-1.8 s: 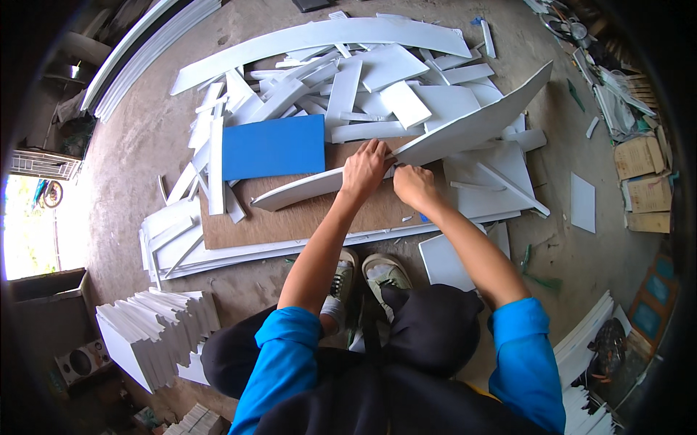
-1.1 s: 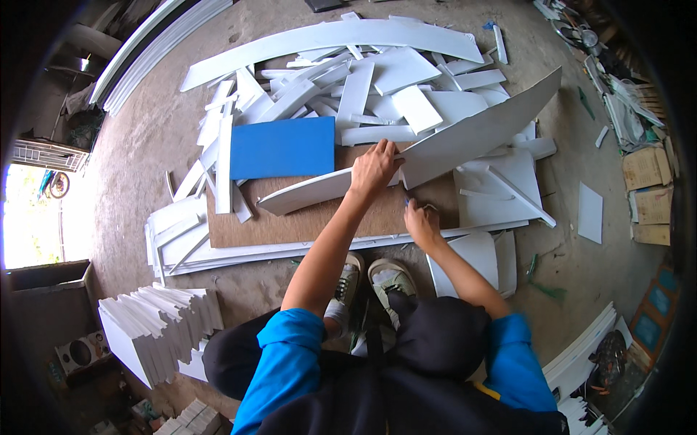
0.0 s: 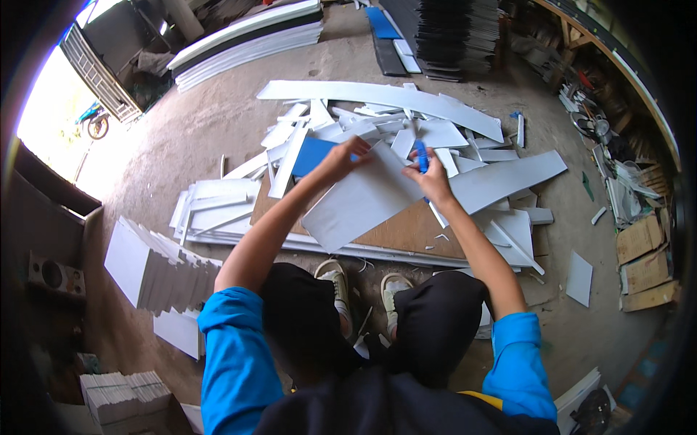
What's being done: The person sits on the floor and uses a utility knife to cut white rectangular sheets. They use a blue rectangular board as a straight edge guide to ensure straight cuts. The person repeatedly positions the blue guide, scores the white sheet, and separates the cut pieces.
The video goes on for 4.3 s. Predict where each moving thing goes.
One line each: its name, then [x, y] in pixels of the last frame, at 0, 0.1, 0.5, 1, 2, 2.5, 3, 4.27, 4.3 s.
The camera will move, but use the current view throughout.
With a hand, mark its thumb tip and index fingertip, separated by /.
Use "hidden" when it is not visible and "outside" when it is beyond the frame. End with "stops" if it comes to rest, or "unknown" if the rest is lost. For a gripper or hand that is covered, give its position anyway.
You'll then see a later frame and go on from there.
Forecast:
blue rectangular board: [316, 156] [316, 156] [316, 156] [316, 156] [351, 204] [360, 209] stops
blue utility knife: [421, 157] [435, 167] [427, 220] [410, 186] [426, 217] [424, 228] [423, 232] [419, 219] [419, 219]
white rectangular sheet: [363, 197] [362, 196] [358, 230] [351, 225] [351, 225] [329, 217] [307, 208] stops
left hand: [371, 161]/[364, 142] [337, 150]/[327, 144] [312, 229]/[300, 214] [307, 195]/[297, 183] [315, 240]/[304, 229] stops
right hand: [403, 170]/[413, 157] [415, 171]/[427, 162] [412, 222]/[421, 219] [401, 186]/[403, 189] [416, 219]/[420, 217] [415, 227]/[417, 227] [412, 233]/[418, 231] [403, 229]/[414, 224] [403, 230]/[414, 224]

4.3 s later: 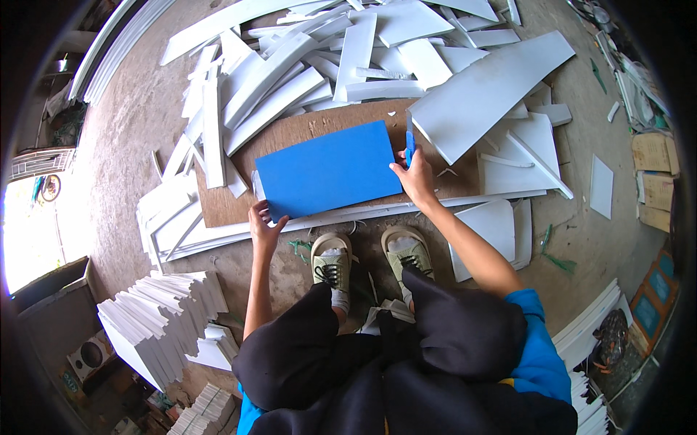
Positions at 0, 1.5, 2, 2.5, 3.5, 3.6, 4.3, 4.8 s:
blue rectangular board: [328, 170] [327, 170] [330, 168] [323, 160] [319, 169] [319, 168] [311, 172] [310, 176]
blue utility knife: [411, 146] [401, 140] [404, 138] [414, 140] [401, 143] [402, 142] [372, 128] [359, 123]
white rectangular sheet: [257, 185] [260, 195] [266, 191] [262, 173] [367, 131] [368, 131] [364, 120] [363, 116]
left hand: [286, 218]/[265, 200] [287, 216]/[257, 217] [288, 199]/[286, 206] [284, 192]/[269, 198] [343, 134]/[340, 109] [344, 134]/[340, 109] [349, 137]/[341, 115] [352, 129]/[342, 114]
right hand: [392, 165]/[405, 154] [392, 163]/[400, 151] [396, 158]/[402, 145] [403, 156]/[410, 146] [405, 150]/[409, 168] [404, 150]/[408, 166] [377, 140]/[385, 131] [365, 131]/[373, 129]

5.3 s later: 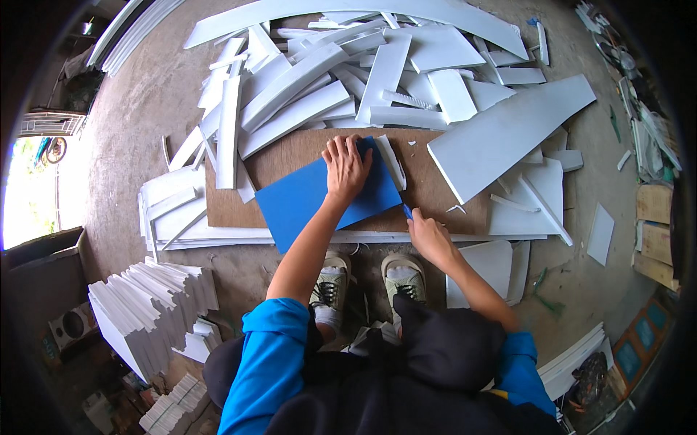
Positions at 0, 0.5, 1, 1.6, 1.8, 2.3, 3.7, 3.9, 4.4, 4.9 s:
blue rectangular board: [322, 192] [322, 192] [321, 194] [323, 193] [322, 194] [321, 193] [257, 170] stops
blue utility knife: [408, 213] [386, 145] [392, 172] [393, 151] [385, 149] [393, 179] [404, 166] [400, 164] [382, 157] [376, 156]
white rectangular sheet: [389, 162] [387, 157] [386, 152] [385, 153] [384, 140] [387, 155] [341, 186] [331, 197] [326, 208] [328, 207]
left hand: [369, 153]/[357, 138] [370, 153]/[360, 137] [370, 152]/[358, 140] [371, 152]/[358, 140] [372, 153]/[358, 141] [371, 153]/[358, 141] [365, 165]/[360, 140] [380, 172]/[369, 147] [378, 168]/[367, 147] [376, 164]/[367, 148]
right hand: [410, 221]/[417, 219] [387, 153]/[396, 154] [396, 181]/[402, 180] [400, 160]/[407, 161] [389, 156]/[397, 157] [396, 188]/[404, 187] [403, 176]/[411, 168] [400, 171]/[409, 163] [386, 165]/[393, 161] [386, 162]/[389, 158]

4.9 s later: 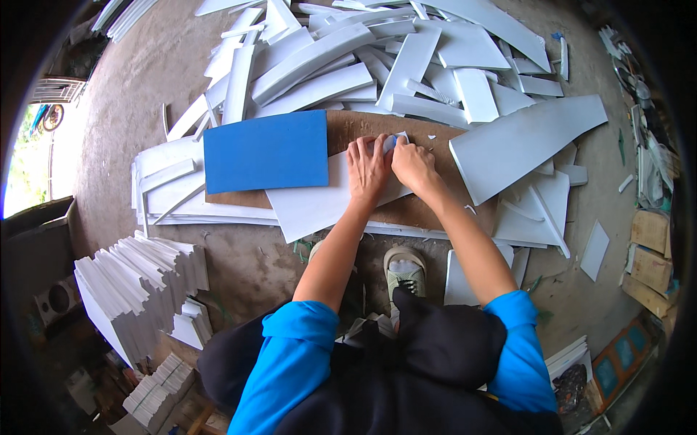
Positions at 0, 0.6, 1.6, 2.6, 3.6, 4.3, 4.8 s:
blue utility knife: [391, 145] [394, 143] [402, 157] [415, 189] [418, 213] [449, 199] [459, 197]
white rectangular sheet: [337, 192] [336, 192] [337, 193] [339, 192] [341, 187] [358, 196] [346, 195]
left hand: [391, 153]/[384, 136] [389, 154]/[386, 135] [389, 151]/[390, 135] [388, 151]/[391, 136] [398, 159]/[383, 135] [392, 167]/[389, 148] [422, 170]/[420, 152]
right hand: [400, 152]/[404, 148] [403, 150]/[406, 146] [407, 164]/[411, 160] [420, 201]/[422, 196] [419, 220]/[425, 215] [441, 210]/[457, 170] [454, 211]/[463, 203]

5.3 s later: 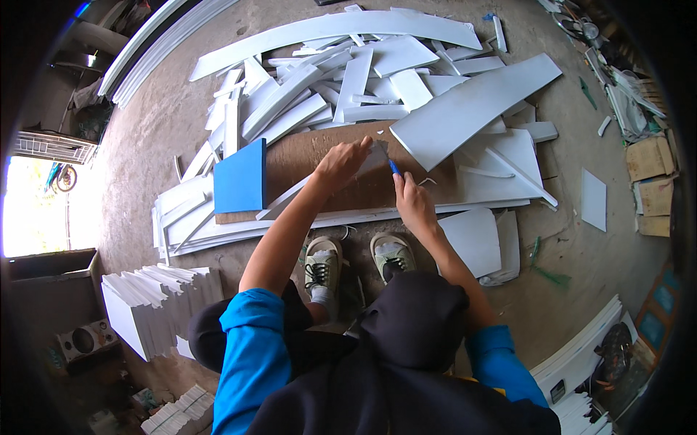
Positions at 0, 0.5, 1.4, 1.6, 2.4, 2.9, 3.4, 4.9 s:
blue utility knife: [394, 169] [392, 166] [390, 166] [387, 165] [386, 156] [383, 155] [385, 160] [389, 175]
right hand: [396, 177]/[404, 185] [393, 174]/[402, 183] [392, 172]/[401, 185] [388, 171]/[397, 185] [386, 157]/[395, 176] [386, 161]/[396, 160] [390, 170]/[394, 170] [383, 188]/[392, 183]

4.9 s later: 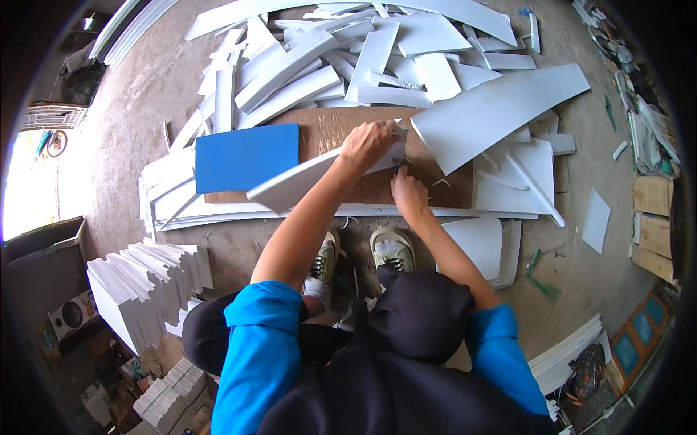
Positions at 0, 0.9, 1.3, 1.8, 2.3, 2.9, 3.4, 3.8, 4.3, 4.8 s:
blue utility knife: [401, 166] [401, 185] [407, 192] [407, 186] [408, 178] [401, 165] [400, 160] [398, 163] [407, 153] hidden
white rectangular sheet: [321, 174] [324, 174] [326, 173] [326, 174] [326, 172] [321, 172] [321, 171] [317, 173] [322, 177] [250, 165]
small white offcut strip: hidden [390, 143] [386, 140] [388, 138] [388, 135] [382, 131] [383, 130] [378, 129] [381, 118] hidden
left hand: [398, 139]/[386, 132] [388, 142]/[374, 122] [387, 164]/[374, 131] [385, 172]/[370, 139] [385, 165]/[370, 136] [384, 160]/[369, 136] [387, 159]/[369, 136] [381, 158]/[366, 135] [377, 171]/[369, 139] [310, 162]/[318, 123]
right hand: [393, 179]/[403, 175] [401, 192]/[410, 191] [406, 198]/[415, 195] [407, 194]/[415, 192] [408, 184]/[415, 181] [399, 170]/[407, 169] [399, 167]/[406, 165] [398, 168]/[405, 166] [403, 161]/[413, 152] [355, 124]/[352, 119]

